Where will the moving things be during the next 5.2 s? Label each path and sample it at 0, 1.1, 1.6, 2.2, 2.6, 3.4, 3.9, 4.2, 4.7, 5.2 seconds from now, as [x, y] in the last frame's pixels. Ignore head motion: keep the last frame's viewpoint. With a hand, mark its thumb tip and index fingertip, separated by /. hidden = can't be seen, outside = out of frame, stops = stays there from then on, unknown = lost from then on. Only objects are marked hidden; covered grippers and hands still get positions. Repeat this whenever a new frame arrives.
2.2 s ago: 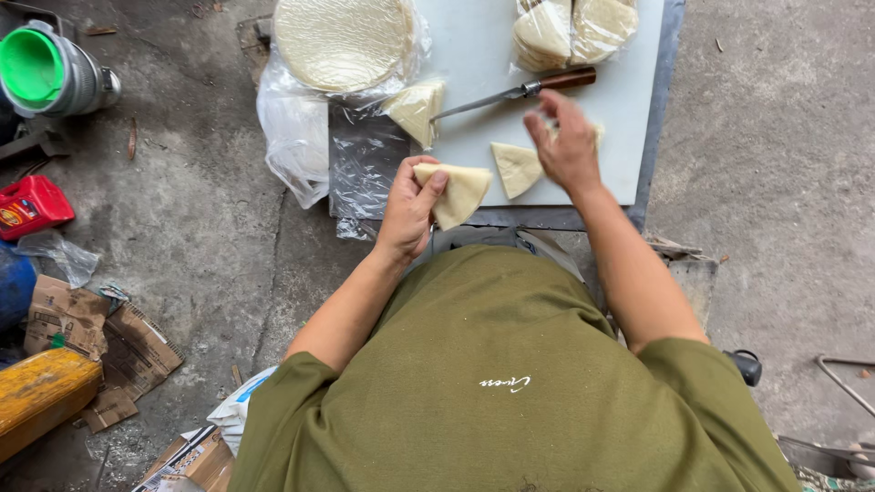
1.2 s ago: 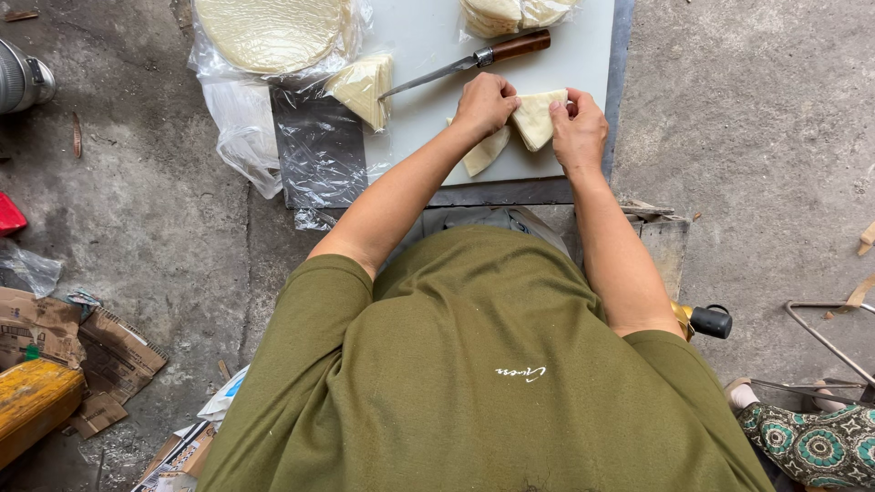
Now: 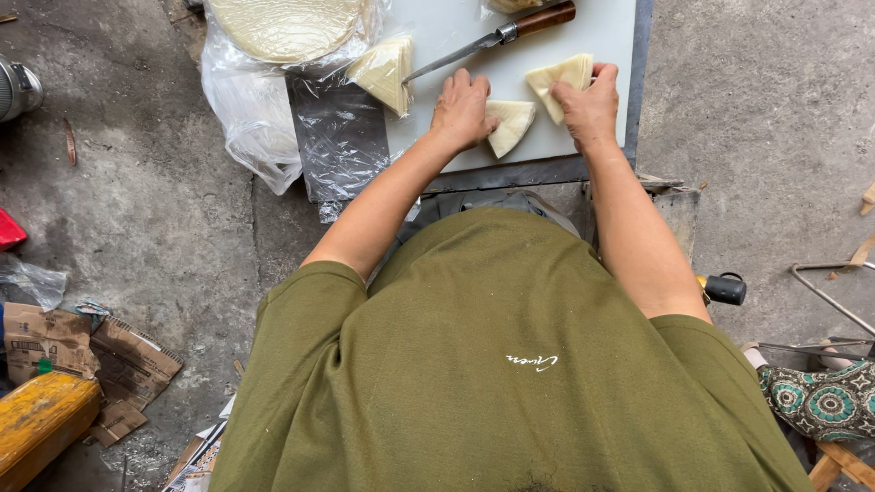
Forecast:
stack of triangular dough wrappers: [558, 83] [518, 125] [515, 125] [511, 123] [516, 130] [528, 76] [519, 79] [546, 96] [528, 125] [432, 158]
small stack of triangular dough wrappers: [510, 126] [499, 146] [507, 148] [522, 153] hidden hidden hidden hidden hidden hidden
clear plastic bag with dough wedges: [355, 120] [355, 120] [355, 120] [355, 120] [355, 120] [355, 120] [355, 120] [355, 120] [347, 114] [331, 127]
left hand: [494, 124]/[483, 95] [501, 123]/[500, 91] [498, 144]/[489, 102] [514, 151]/[482, 111] [514, 152]/[493, 106] [516, 83]/[514, 59] [513, 100]/[493, 80] [368, 200]/[367, 176] [385, 179]/[379, 182] [391, 183]/[378, 161]
right hand: [555, 85]/[587, 68] [505, 133]/[530, 117] [502, 139]/[525, 115] [510, 148]/[510, 107] [516, 152]/[515, 107] [560, 91]/[536, 55] [524, 81]/[510, 64] [543, 88]/[532, 73] [529, 122]/[519, 116] [427, 159]/[420, 158]

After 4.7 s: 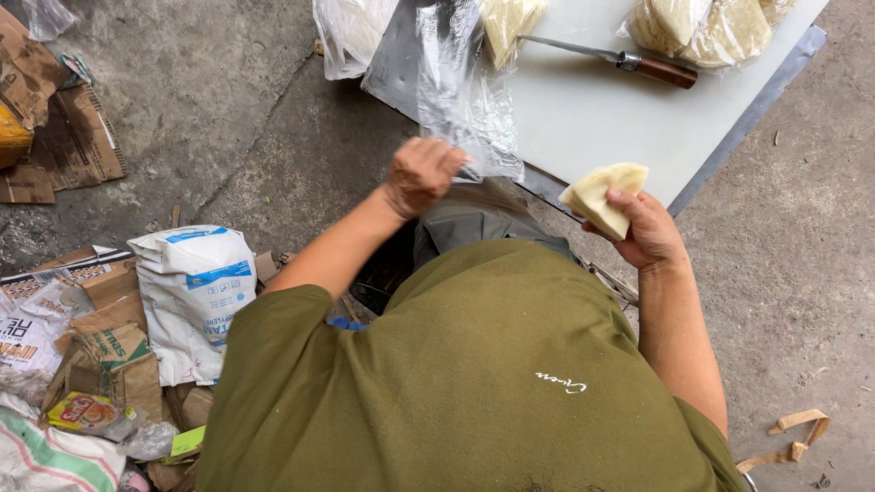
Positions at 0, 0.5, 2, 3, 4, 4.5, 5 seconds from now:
stack of triangular dough wrappers: [604, 195] [525, 164] [465, 115] [460, 79] [496, 45] [480, 14] [477, 61]
clear plastic bag with dough wedges: [472, 82] [475, 80] [501, 106] [498, 102] [520, 115] [510, 82] [518, 87]
left hand: [465, 156]/[456, 155] [493, 160]/[497, 135] [557, 198]/[565, 167] [529, 220]/[534, 198] [502, 86]/[508, 43] [496, 81]/[500, 34] [561, 17]/outside
right hand: [611, 193]/[598, 184] [521, 164]/[506, 159] [476, 129]/[485, 124] [481, 86]/[488, 93] [501, 114]/[518, 80] [504, 119]/[511, 74] [622, 205]/[618, 193]

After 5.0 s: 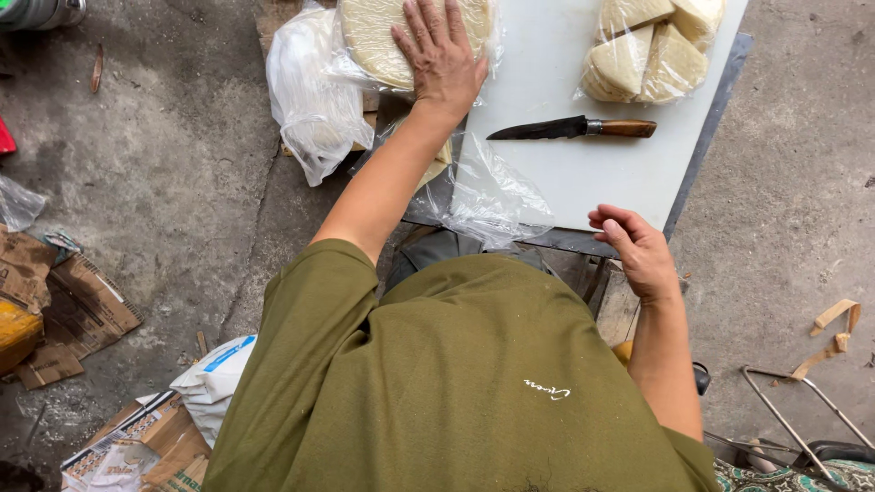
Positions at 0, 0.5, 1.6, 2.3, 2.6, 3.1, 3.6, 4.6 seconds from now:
thin stack of round dough wrappers: [410, 34] [413, 13] [579, 188] [585, 196] [606, 187] [623, 234] [686, 258] [628, 229]
clear plastic bag: [413, 38] [421, 22] [593, 188] [601, 199] [634, 206] [630, 233] [687, 290] [645, 256]
left hand: [485, 57]/outside outside [557, 166]/[560, 138] [632, 209]/[611, 202] [646, 169]/[650, 181] [706, 308]/[714, 299] [732, 293]/[755, 248] [678, 157]/[669, 151]
right hand: [606, 221]/[598, 207] [621, 264]/[619, 251] [673, 203]/[671, 201] [636, 249]/[639, 246] [678, 279]/[688, 276] [614, 254]/[622, 214] [732, 244]/[700, 201] [688, 261]/[676, 231]

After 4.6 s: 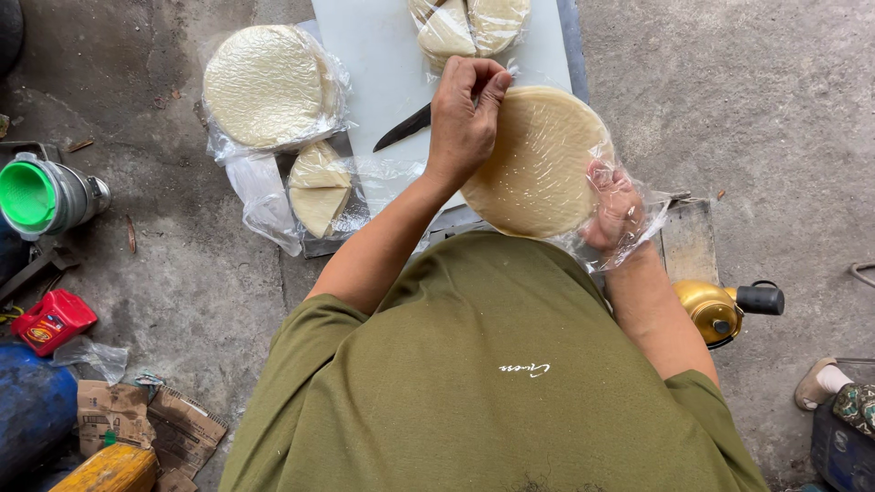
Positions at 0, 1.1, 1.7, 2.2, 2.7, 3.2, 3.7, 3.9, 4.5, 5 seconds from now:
thin stack of round dough wrappers: [536, 161] [537, 137] [551, 139] [654, 97] [544, 120] [506, 140] [531, 131] stops
clear plastic bag: [574, 178] [565, 154] [588, 150] [497, 109] [362, 108] [373, 66] [418, 60] [418, 61] [418, 66] [411, 80]
thick pile of plastic-wrapped round wrappers: [269, 86] [269, 86] [269, 86] [269, 86] [269, 86] [269, 86] [302, 74] [296, 77] [197, 57] [287, 72]
left hand: [504, 78]/[498, 77] [577, 166]/[562, 181] [506, 48]/[517, 51] [354, 53]/[366, 64] [258, 59]/[267, 69] [281, 45]/[256, 51] [303, 76]/[294, 87] [304, 84]/[306, 91] [212, 101]/[221, 88] [281, 94]/[286, 88]
right hand: [601, 161]/[583, 140] [559, 143]/[566, 119] [560, 161]/[584, 124] [652, 148]/[711, 121] [563, 150]/[591, 111] [523, 130]/[530, 101] [375, 103]/[381, 44] [383, 103]/[388, 61] [369, 90]/[365, 66] [349, 141]/[339, 114]

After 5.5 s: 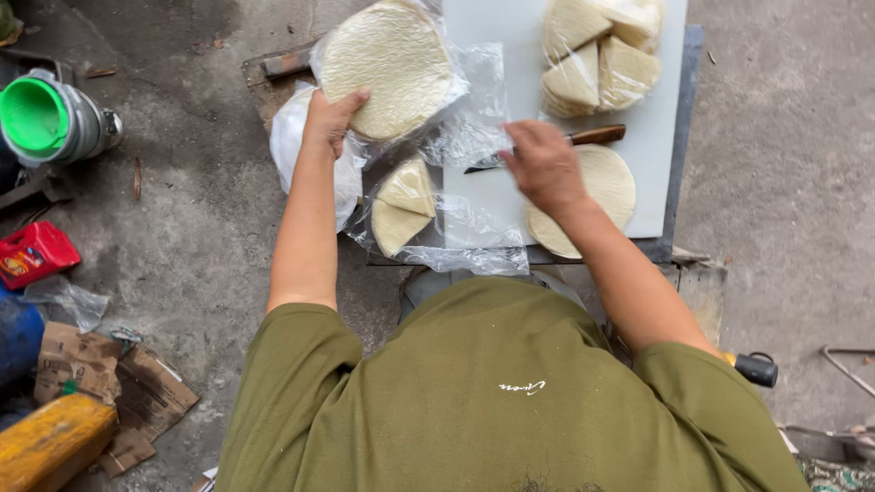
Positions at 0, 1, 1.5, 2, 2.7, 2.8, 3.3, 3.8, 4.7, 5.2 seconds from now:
thin stack of round dough wrappers: [588, 200] [632, 253] [604, 191] [593, 176] [598, 168] [604, 170] [613, 194] [607, 185] [612, 201] [605, 203]
thick pile of plastic-wrapped round wrappers: [387, 70] [434, 90] stops
left hand: [366, 92]/[355, 81] [588, 244]/[588, 191] [590, 200]/[603, 180] [583, 193]/[587, 186] [594, 200]/[592, 196] [600, 203]/[598, 200] [610, 202]/[610, 201] [620, 198]/[608, 195] [610, 213]/[591, 215] [607, 206]/[598, 196]
right hand: [503, 158]/[511, 130] [659, 253]/[660, 235] [615, 208]/[626, 183] [609, 203]/[610, 187] [620, 216]/[620, 204] [630, 214]/[624, 205] [638, 210]/[633, 201] [630, 209]/[635, 206] [629, 190]/[632, 190] [608, 197]/[616, 189]

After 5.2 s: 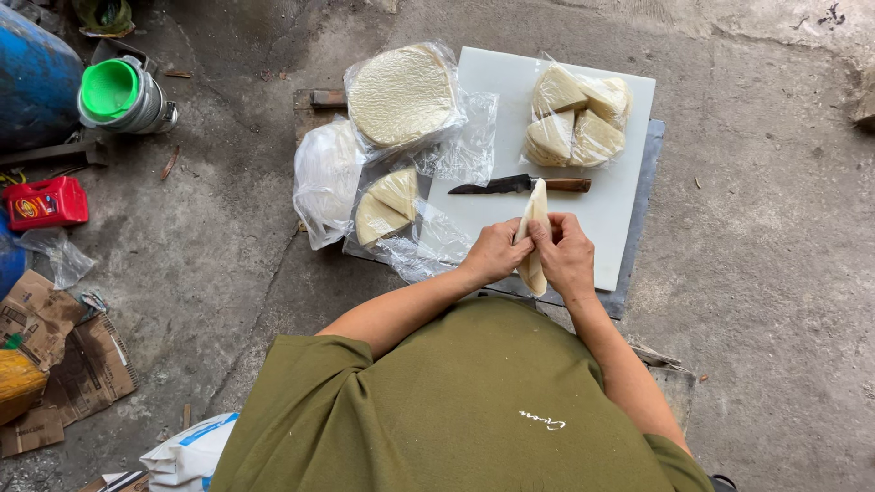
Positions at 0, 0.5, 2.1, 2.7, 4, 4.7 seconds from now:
thin stack of round dough wrappers: [535, 236] [519, 236] [500, 231] [514, 232] [538, 232] [512, 228]
left hand: [534, 235]/[531, 232] [515, 232]/[521, 230] [492, 230]/[495, 221] [518, 232]/[512, 222] [521, 217]/[530, 212] [475, 232]/[485, 217]
right hand: [533, 223]/[543, 223] [579, 232]/[579, 231] outside/[858, 166] [517, 216]/[524, 213] [570, 214]/[565, 221] [488, 251]/[493, 241]

